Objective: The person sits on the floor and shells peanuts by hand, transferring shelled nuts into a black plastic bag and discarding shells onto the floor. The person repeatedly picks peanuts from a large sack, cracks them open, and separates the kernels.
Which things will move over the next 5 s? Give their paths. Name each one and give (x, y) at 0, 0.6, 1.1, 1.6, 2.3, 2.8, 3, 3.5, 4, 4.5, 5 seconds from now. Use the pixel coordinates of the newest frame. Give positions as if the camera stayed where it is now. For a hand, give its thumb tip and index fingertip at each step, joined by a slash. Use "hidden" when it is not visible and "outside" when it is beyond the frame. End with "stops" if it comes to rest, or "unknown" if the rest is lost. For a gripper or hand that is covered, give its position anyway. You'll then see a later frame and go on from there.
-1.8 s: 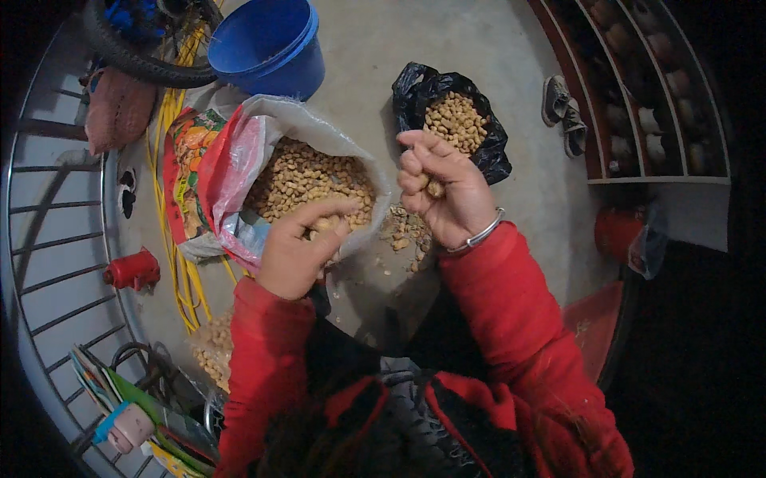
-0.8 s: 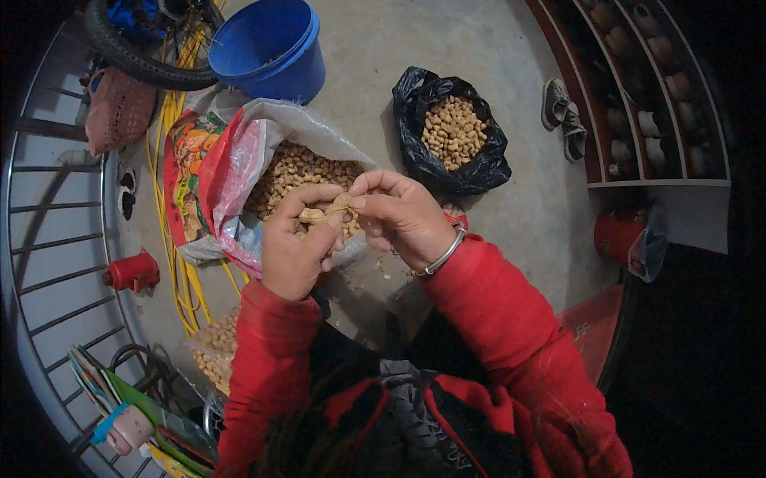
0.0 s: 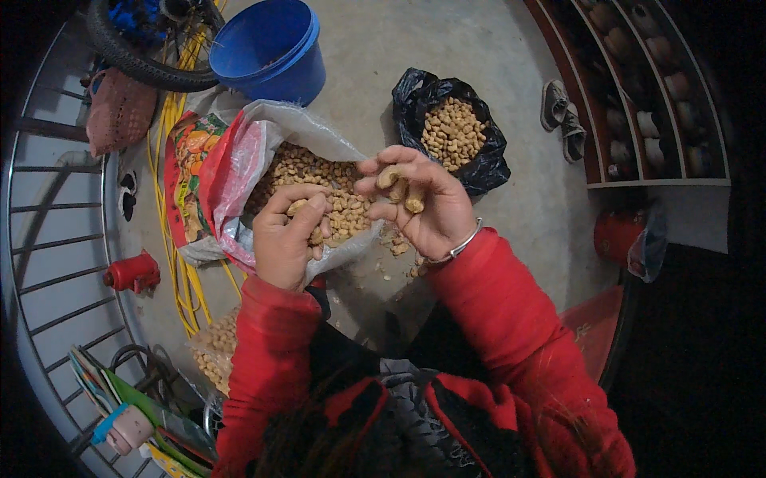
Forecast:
small bunch of peanuts: (400, 189) (400, 194) (400, 193) (399, 192) (356, 190) (356, 201) (358, 204) hidden hidden hidden hidden
handful of peanuts: (306, 220) (338, 227) (336, 216) (333, 210) (348, 227) (320, 221) (317, 220) (330, 226) (353, 218) (346, 233) (339, 229)
left hand: (322, 199)/(325, 192) (363, 236)/(346, 180) (350, 219)/(343, 184) (336, 213)/(331, 196) (362, 216)/(358, 202) (342, 207)/(339, 199) (341, 212)/(337, 209) (322, 192)/(331, 196) (327, 202)/(340, 194) (289, 208)/(323, 200) (266, 203)/(293, 188)
right hand: (405, 153)/(385, 155) (369, 199)/(370, 202) (365, 207)/(367, 211) (372, 188)/(370, 186) (371, 182)/(359, 188) (365, 193)/(363, 204) (367, 197)/(368, 210) (508, 120)/(478, 117) (369, 175)/(324, 178) (364, 173)/(323, 173) (352, 187)/(315, 188)

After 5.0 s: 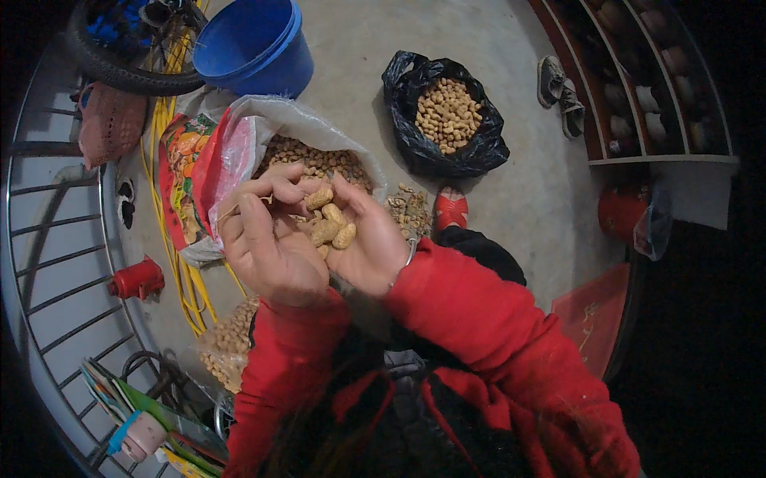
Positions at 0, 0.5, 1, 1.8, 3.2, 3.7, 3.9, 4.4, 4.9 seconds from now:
handful of peanuts: (329, 221) (348, 210) (354, 207) (358, 213) (353, 227) (367, 220) (381, 215) (391, 222) (392, 223)
left hand: (245, 201)/(272, 183) (228, 187)/(248, 173) (235, 185)/(252, 174) (239, 187)/(256, 174) (259, 185)/(280, 170) (276, 176)/(297, 166) (316, 180)/(325, 171) (337, 196)/(333, 187) (338, 208)/(336, 200)
right hand: (340, 177)/(302, 181) (353, 173)/(326, 182) (346, 173)/(339, 177) (344, 191)/(335, 187) (330, 211)/(326, 206) (345, 192)/(339, 199) (359, 177)/(353, 199) (363, 182)/(357, 192) (364, 189)/(363, 202)

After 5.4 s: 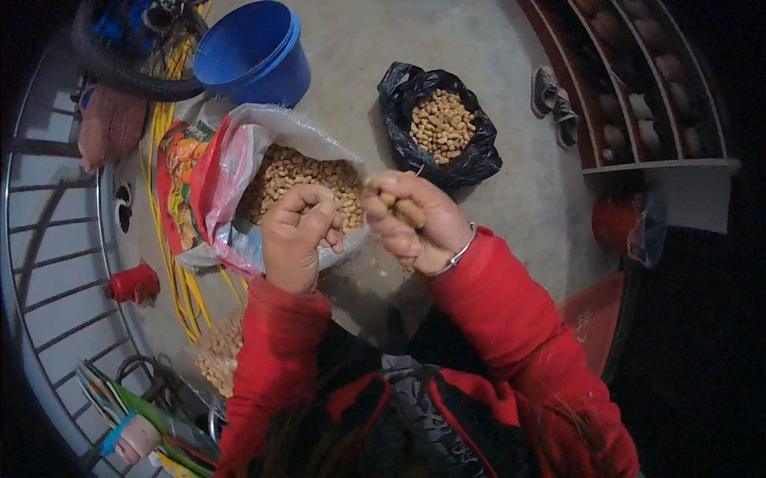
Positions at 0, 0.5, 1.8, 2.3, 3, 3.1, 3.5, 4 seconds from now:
handful of peanuts: (400, 207) (461, 142) (354, 234) (343, 202) (350, 192) (349, 194) (459, 145) hidden
left hand: (328, 204)/(333, 207) (375, 259)/(369, 255) (333, 196)/(325, 172) (321, 195)/(320, 191) (334, 202)/(329, 205) (327, 205)/(323, 208) (351, 218)/(349, 224) (371, 237)/(363, 240)
right hand: (386, 175)/(374, 191) (474, 100)/(446, 113) (345, 185)/(329, 199) (332, 215)/(326, 214) (348, 193)/(350, 181) (343, 197)/(348, 186) (466, 111)/(454, 115) (513, 101)/(496, 101)

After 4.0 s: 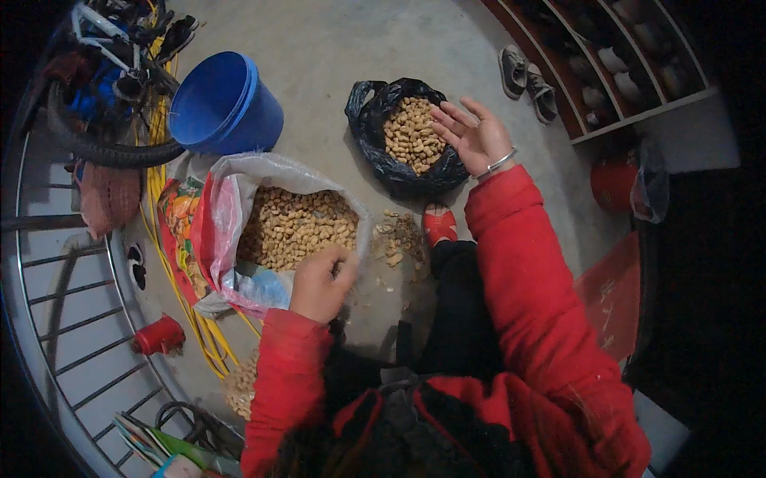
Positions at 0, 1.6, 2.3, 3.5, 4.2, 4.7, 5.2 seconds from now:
large handful of peanuts: hidden hidden (243, 250) (239, 269) (253, 263) (260, 253) (272, 259)
small bunch of peanuts: hidden hidden hidden (303, 238) (309, 226) (313, 218) (303, 232)
left hand: (353, 262)/(347, 266) (339, 257)/(338, 240) (225, 230)/(235, 220) (203, 254)/(225, 228) (216, 246)/(240, 221) (272, 245)/(270, 233) (282, 254)/(282, 243)
right hand: (467, 96)/(454, 99) (406, 265)/(391, 261) (351, 268)/(335, 254) (293, 210)/(279, 219) (272, 234)/(271, 240) (286, 224)/(288, 220) (286, 240)/(289, 231)

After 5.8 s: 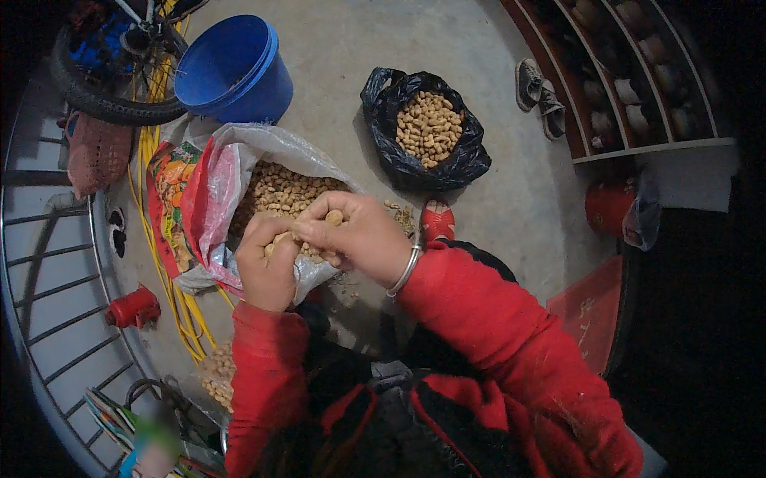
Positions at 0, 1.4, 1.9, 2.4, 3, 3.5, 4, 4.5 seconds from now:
large handful of peanuts: (281, 243) (246, 241) (245, 237) (276, 235) (274, 227) (295, 243) stops
small bunch of peanuts: (334, 219) (315, 243) (327, 220) (315, 231) (316, 224) (316, 217) (327, 207) (335, 220)
left hand: (289, 237)/(293, 230) (205, 231)/(226, 211) (206, 226)/(229, 208) (241, 221)/(262, 201) (244, 213)/(269, 199) (268, 204)/(287, 204) (278, 203)/(293, 213) (277, 206)/(288, 204)
right hand: (306, 221)/(310, 226) (316, 199)/(287, 214) (299, 226)/(293, 217) (294, 242)/(289, 219) (295, 233)/(296, 225) (295, 226)/(291, 191) (301, 207)/(297, 203) (322, 186)/(311, 198)

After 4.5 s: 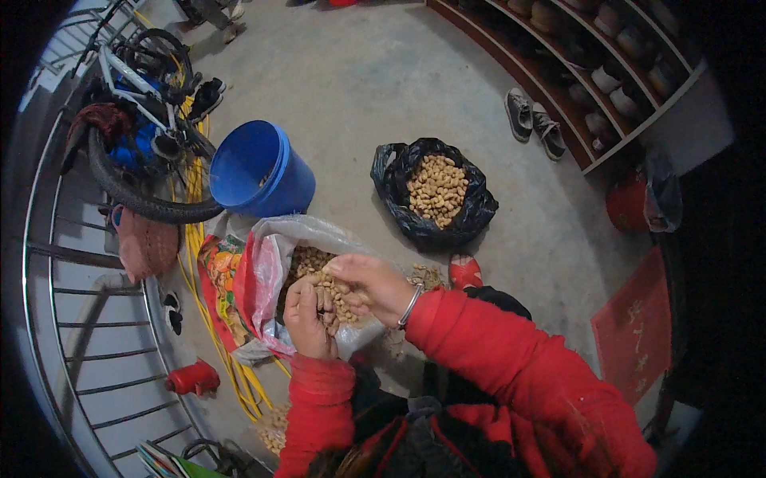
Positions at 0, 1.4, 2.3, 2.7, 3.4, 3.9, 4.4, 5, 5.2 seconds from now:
small bunch of peanuts: (349, 289) (357, 287) (354, 292) (352, 294) (358, 278) (357, 289) (365, 278) (371, 290) (416, 227)
left hand: (305, 284)/(314, 281) (307, 284)/(322, 281) (301, 282)/(316, 268) (298, 280)/(326, 271) (313, 285)/(318, 278) (315, 289)/(314, 285) (332, 291)/(325, 277) (313, 288)/(320, 277) (293, 287)/(305, 277)
right hand: (335, 266)/(329, 275) (342, 265)/(333, 265) (333, 281)/(329, 276) (332, 307)/(319, 291) (332, 275)/(332, 279) (335, 273)/(331, 275) (340, 276)/(336, 274) (351, 260)/(340, 257) (408, 194)/(395, 198)

